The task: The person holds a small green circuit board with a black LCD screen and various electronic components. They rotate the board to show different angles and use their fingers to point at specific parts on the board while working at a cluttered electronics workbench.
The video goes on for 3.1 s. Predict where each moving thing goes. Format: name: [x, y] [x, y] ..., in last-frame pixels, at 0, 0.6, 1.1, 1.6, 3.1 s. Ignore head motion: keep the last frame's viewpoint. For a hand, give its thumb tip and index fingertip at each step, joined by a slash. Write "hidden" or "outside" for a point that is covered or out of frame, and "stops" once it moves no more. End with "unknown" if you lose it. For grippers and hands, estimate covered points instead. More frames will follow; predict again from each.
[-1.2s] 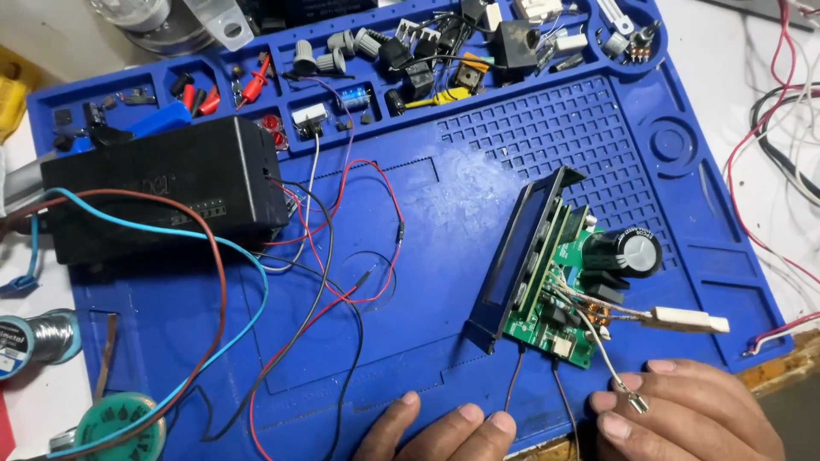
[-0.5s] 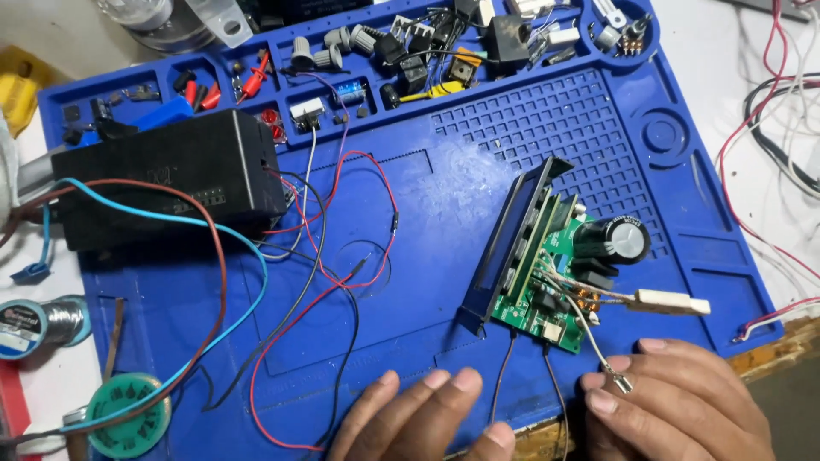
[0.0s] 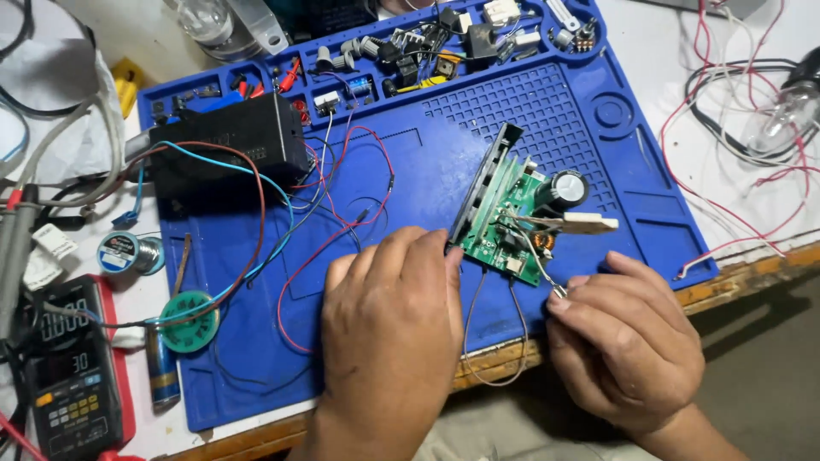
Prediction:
green circuit board with black LCD screen: [515, 218] [517, 310] [500, 280] [500, 292] [500, 285]
left hand: [458, 254]/[444, 241] [517, 286]/[462, 336] [470, 310]/[453, 244] [458, 313]/[440, 251] [454, 313]/[435, 242]
right hand: [554, 319]/[559, 308] [603, 309]/[590, 293] [577, 265]/[558, 274] [582, 268]/[552, 251] [577, 277]/[553, 236]

